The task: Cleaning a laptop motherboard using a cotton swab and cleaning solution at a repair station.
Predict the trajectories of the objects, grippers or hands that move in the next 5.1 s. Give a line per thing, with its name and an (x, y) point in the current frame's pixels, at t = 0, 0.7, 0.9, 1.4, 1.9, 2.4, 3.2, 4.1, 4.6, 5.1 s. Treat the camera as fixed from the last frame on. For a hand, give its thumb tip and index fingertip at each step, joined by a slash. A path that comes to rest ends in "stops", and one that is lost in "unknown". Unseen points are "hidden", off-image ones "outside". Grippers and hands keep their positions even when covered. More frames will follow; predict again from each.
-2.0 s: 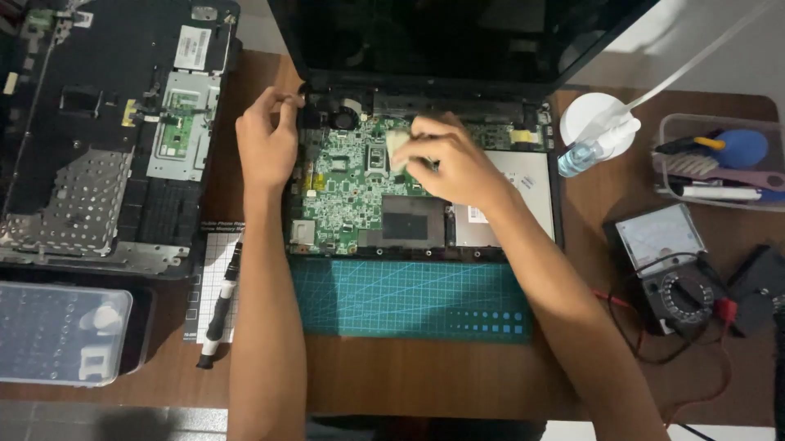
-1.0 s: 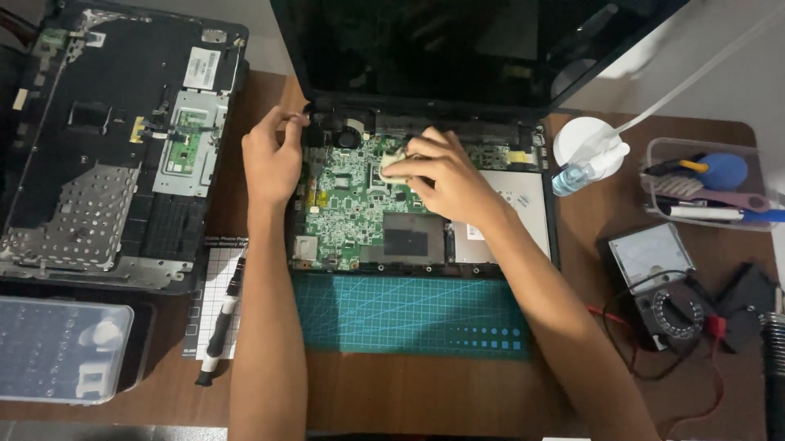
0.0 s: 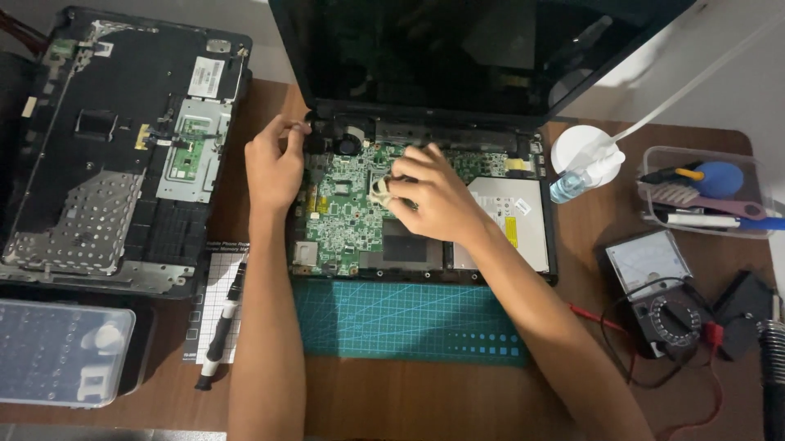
small pale yellow cleaning cloth: (380, 191) (392, 194) (389, 191) (390, 191) (384, 188) (388, 189) (402, 146) (395, 188) (405, 177) (414, 171)
right hand: (390, 192)/(399, 205) (397, 189)/(412, 207) (397, 187)/(405, 206) (398, 189)/(411, 207) (397, 183)/(403, 204) (396, 182)/(402, 200) (412, 161)/(403, 155) (403, 188)/(417, 205) (411, 174)/(422, 192) (417, 171)/(426, 190)

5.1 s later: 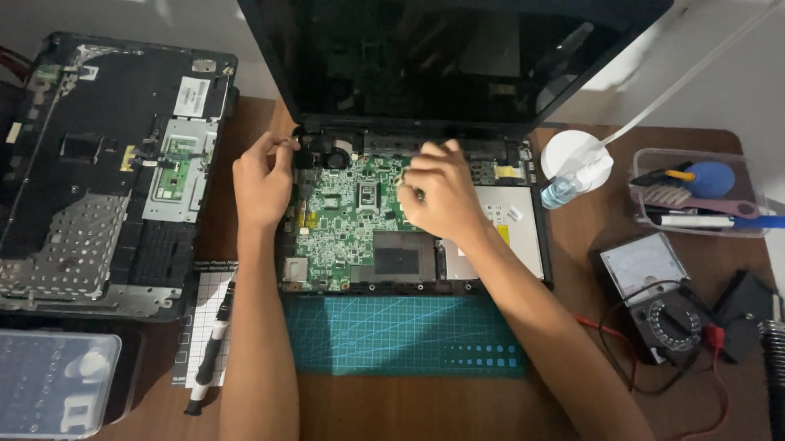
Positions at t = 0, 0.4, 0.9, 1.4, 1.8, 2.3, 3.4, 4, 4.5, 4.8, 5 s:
small pale yellow cleaning cloth: (404, 181) (396, 182) (392, 180) (388, 177) (388, 175) (390, 179) (380, 176) (374, 187) (357, 198) (348, 201) (345, 199)
right hand: (406, 182)/(416, 200) (406, 182)/(416, 203) (400, 192)/(402, 205) (401, 188)/(400, 200) (401, 186)/(399, 200) (399, 187)/(397, 197) (393, 177)/(382, 175) (386, 196)/(369, 191) (371, 206)/(355, 206) (361, 209)/(347, 207) (353, 204)/(341, 201)

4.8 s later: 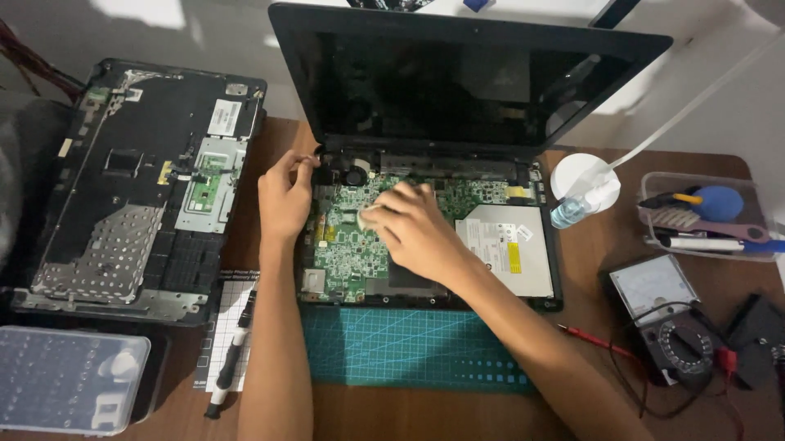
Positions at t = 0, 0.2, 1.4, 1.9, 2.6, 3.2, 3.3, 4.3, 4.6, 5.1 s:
small pale yellow cleaning cloth: (365, 218) (363, 216) (344, 258) (400, 214) (416, 217) (407, 201) (408, 213) (406, 209) (405, 206) (414, 220)
right hand: (377, 225)/(364, 224) (371, 220)/(359, 218) (349, 258)/(339, 262) (403, 217)/(394, 219) (419, 217)/(414, 224) (415, 204)/(409, 208) (415, 214)/(407, 221) (411, 212)/(408, 226) (415, 210)/(406, 219) (417, 219)/(418, 231)

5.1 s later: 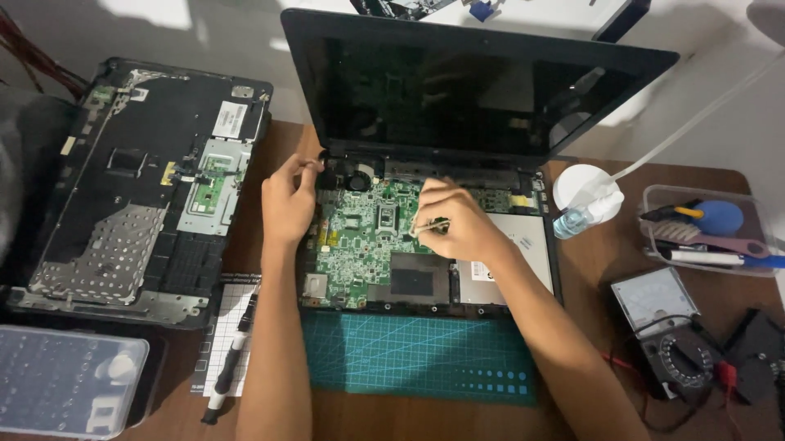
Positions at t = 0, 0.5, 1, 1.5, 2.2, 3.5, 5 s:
small pale yellow cleaning cloth: (417, 227) (400, 232) (417, 243) (422, 216) (418, 213) (417, 219) (426, 213)
right hand: (420, 227)/(421, 238) (406, 235)/(401, 244) (416, 238)/(422, 253) (423, 214)/(432, 233) (418, 213)/(426, 230) (416, 221)/(423, 237) (425, 214)/(440, 234)

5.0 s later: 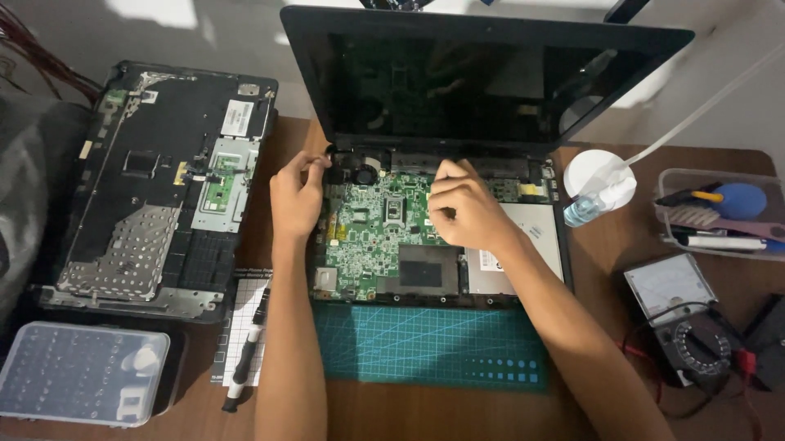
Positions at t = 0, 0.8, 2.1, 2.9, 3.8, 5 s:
small pale yellow cleaning cloth: (433, 203) (427, 205) (425, 199) (422, 207) (415, 195) (415, 198)
right hand: (432, 204)/(448, 225) (432, 204)/(446, 225) (426, 198)/(434, 213) (428, 201)/(435, 216) (426, 200)/(424, 212) (421, 203)/(416, 209)

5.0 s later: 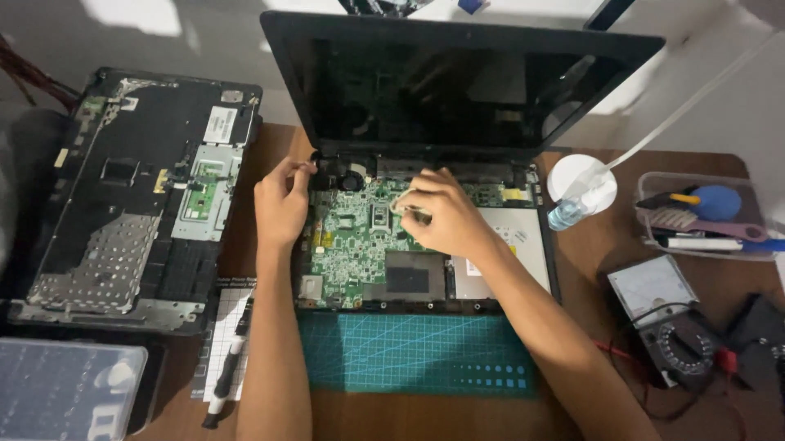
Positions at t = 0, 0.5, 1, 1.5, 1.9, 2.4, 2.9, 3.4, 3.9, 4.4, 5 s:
small pale yellow cleaning cloth: (400, 203) (404, 211) (396, 198) (404, 213) (408, 217) (451, 165) (391, 170) (413, 171) (436, 172) (459, 173) (329, 152)
left hand: (302, 170)/(317, 170) (300, 178)/(317, 176) (300, 177)/(319, 174) (299, 177)/(317, 175) (301, 177)/(319, 175) (302, 177)/(319, 175) (299, 177)/(317, 174) (299, 178)/(318, 175) (302, 178)/(317, 177) (301, 177)/(319, 175) (285, 171)/(301, 159)
right hand: (407, 208)/(401, 214) (405, 211)/(409, 220) (407, 204)/(398, 210) (407, 206)/(413, 225) (410, 209)/(417, 229) (450, 177)/(446, 169) (400, 198)/(390, 186) (501, 196)/(499, 196) (520, 178)/(518, 174) (464, 185)/(459, 179) (343, 174)/(327, 152)

